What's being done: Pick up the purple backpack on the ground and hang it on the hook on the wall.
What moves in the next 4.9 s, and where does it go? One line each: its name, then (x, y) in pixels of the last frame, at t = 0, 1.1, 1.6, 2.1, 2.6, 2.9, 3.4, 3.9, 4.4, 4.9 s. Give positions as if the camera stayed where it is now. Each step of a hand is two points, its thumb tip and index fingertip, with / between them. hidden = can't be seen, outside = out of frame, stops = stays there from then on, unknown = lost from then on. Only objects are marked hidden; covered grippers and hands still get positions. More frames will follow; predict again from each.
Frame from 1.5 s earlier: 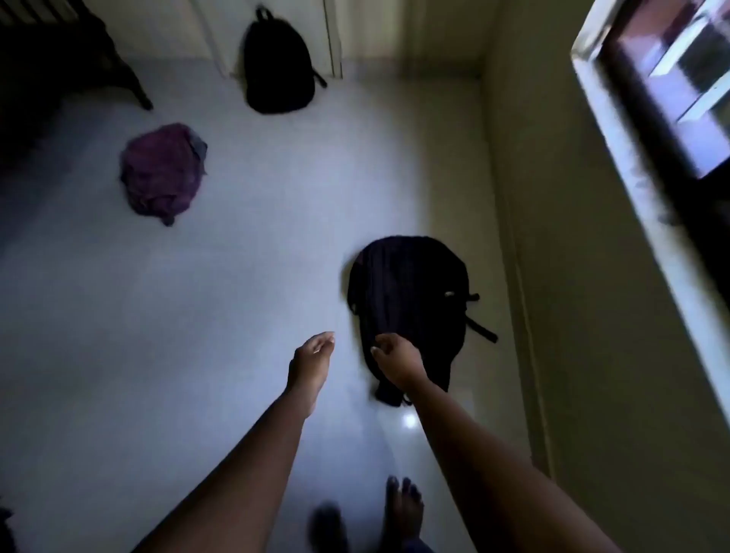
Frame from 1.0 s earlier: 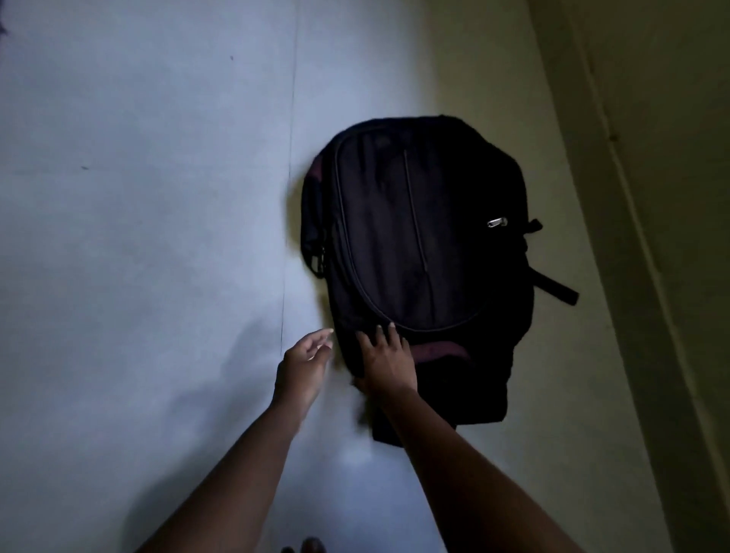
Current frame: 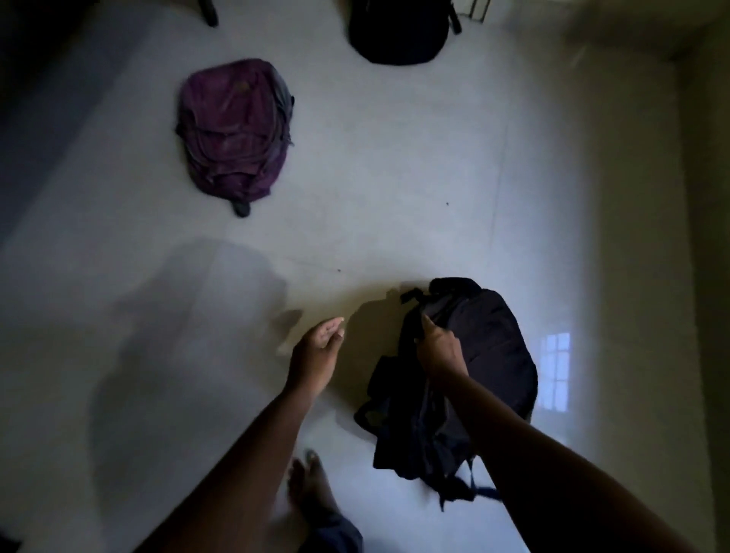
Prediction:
purple backpack: (234, 131) (229, 122) (196, 82) outside outside outside outside outside outside hidden
black backpack with maroon handle: (462, 382) (302, 194) (241, 93) outside outside outside outside stops
left hand: (333, 323)/(336, 312) (245, 193)/(253, 195) (224, 104)/(227, 105) outside outside outside outside outside outside unknown
right hand: (417, 332)/(418, 304) (270, 190)/(278, 181) (239, 132)/(246, 115) outside outside outside outside outside outside unknown

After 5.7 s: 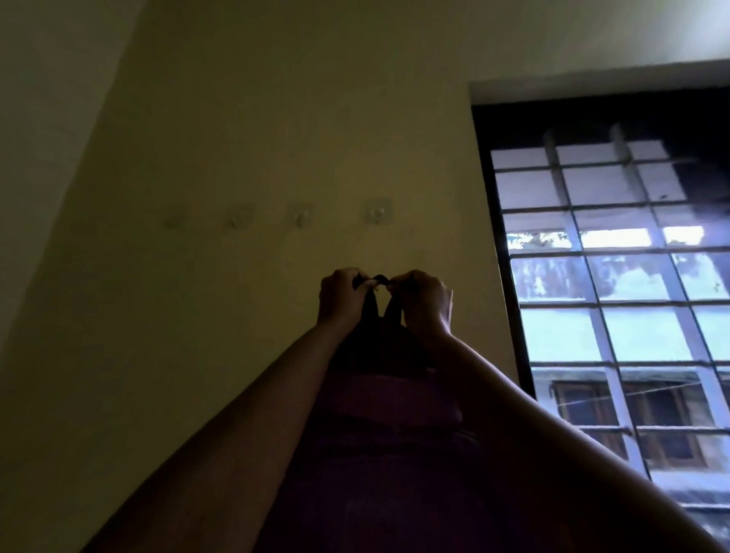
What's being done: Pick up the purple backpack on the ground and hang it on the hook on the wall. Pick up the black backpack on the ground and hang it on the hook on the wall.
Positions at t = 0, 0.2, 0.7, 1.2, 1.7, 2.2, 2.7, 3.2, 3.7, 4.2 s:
purple backpack: (382, 468) (392, 415) (385, 333) (378, 335) (394, 368) (460, 509) stops
left hand: (373, 278)/(367, 281) (367, 256)/(366, 261) (366, 204)/(360, 203) (369, 218)/(361, 217) (378, 235)/(369, 233) (450, 401)/(432, 391) unknown
right hand: (391, 283)/(392, 280) (393, 260)/(391, 256) (389, 214)/(388, 209) (383, 223)/(387, 221) (406, 249)/(400, 243) (528, 408)/(493, 424) unknown

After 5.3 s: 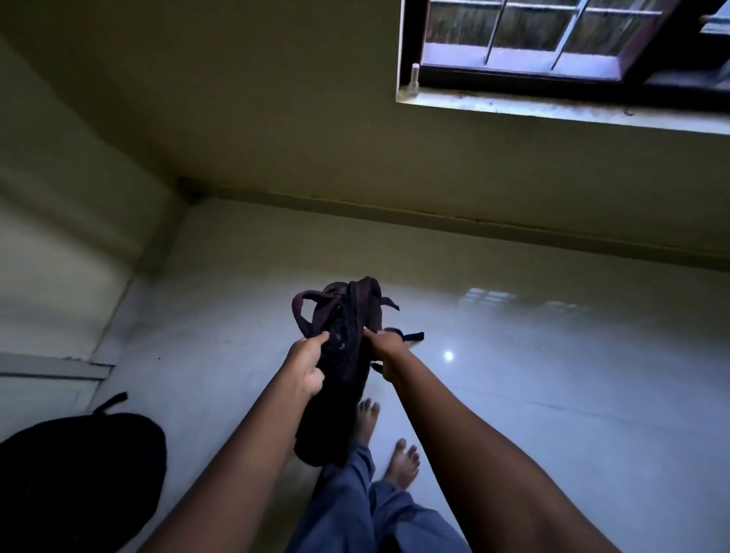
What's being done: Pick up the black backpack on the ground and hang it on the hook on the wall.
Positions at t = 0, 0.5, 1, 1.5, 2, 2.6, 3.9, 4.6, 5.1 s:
black backpack with maroon handle: (340, 371) (341, 369) (261, 261) outside hidden hidden hidden hidden hidden
left hand: (332, 334)/(339, 334) (291, 324)/(304, 288) (159, 85)/(168, 78) outside unknown
right hand: (356, 322)/(357, 337) (300, 312)/(303, 317) (158, 68)/(188, 96) outside unknown

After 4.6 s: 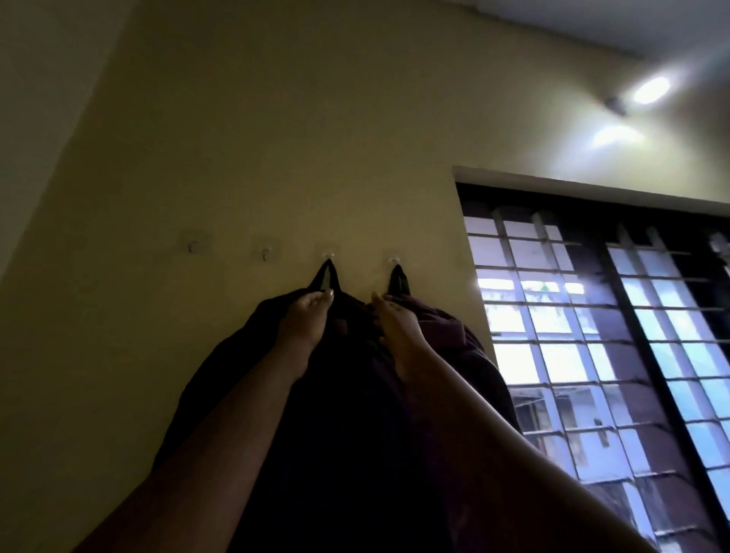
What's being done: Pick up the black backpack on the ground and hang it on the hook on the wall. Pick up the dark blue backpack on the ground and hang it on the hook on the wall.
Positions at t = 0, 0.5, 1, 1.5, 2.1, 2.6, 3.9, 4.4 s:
left hand: (331, 290)/(328, 294) (447, 501)/(430, 495) outside unknown
right hand: (371, 295)/(359, 311) (560, 494)/(539, 527) unknown

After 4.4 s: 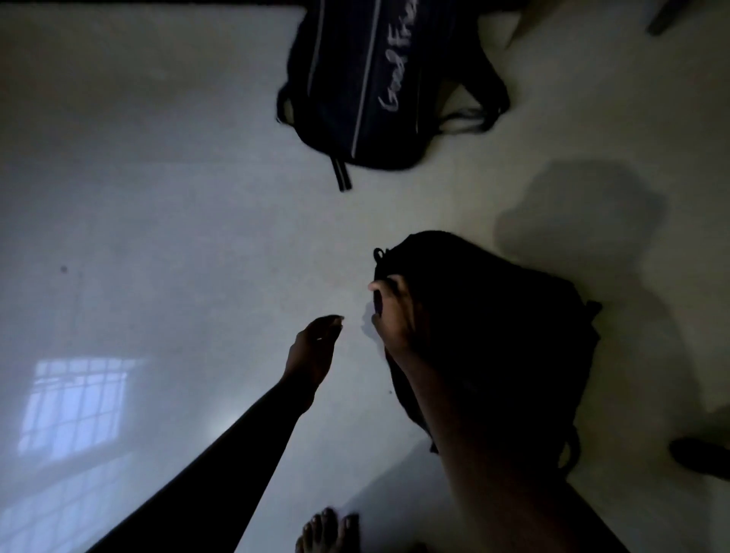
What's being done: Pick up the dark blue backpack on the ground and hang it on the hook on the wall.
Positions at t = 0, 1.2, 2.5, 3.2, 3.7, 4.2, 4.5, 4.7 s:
plain black backpack: (496, 342) (430, 71) hidden hidden hidden hidden hidden hidden
dark blue "Good Friends" backpack: (371, 74) outside hidden hidden hidden hidden hidden hidden
left hand: (335, 318)/(342, 312) (323, 41)/(323, 57) unknown
right hand: (384, 305)/(372, 281) (342, 61)/(340, 40) unknown

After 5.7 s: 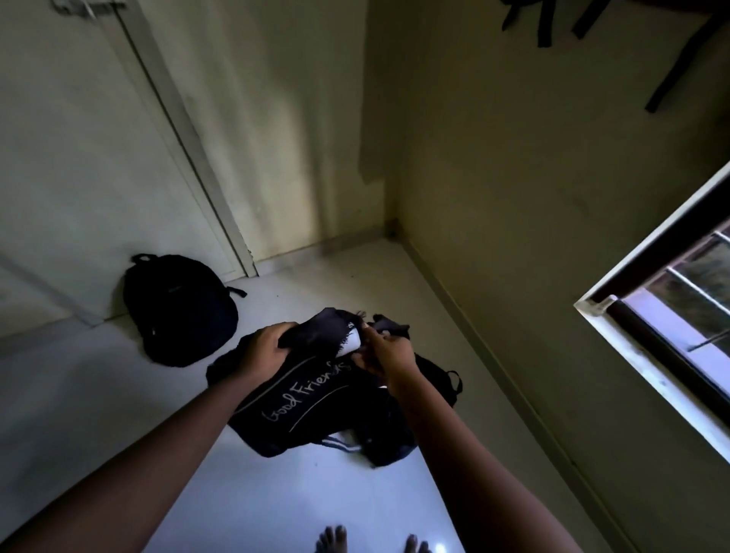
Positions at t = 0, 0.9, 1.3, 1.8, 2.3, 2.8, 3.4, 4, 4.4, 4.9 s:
dark blue "Good Friends" backpack: (302, 388) (336, 404) (364, 386) (248, 313) (218, 129) outside outside outside outside outside
left hand: (295, 347)/(301, 337) (337, 360)/(326, 328) (314, 308)/(318, 292) (257, 172)/(265, 177) outside outside outside outside outside outside
right hand: (359, 328)/(359, 348) (362, 339)/(361, 342) (322, 305)/(317, 302) (276, 189)/(275, 185) outside/(209, 3) outside outside outside outside outside

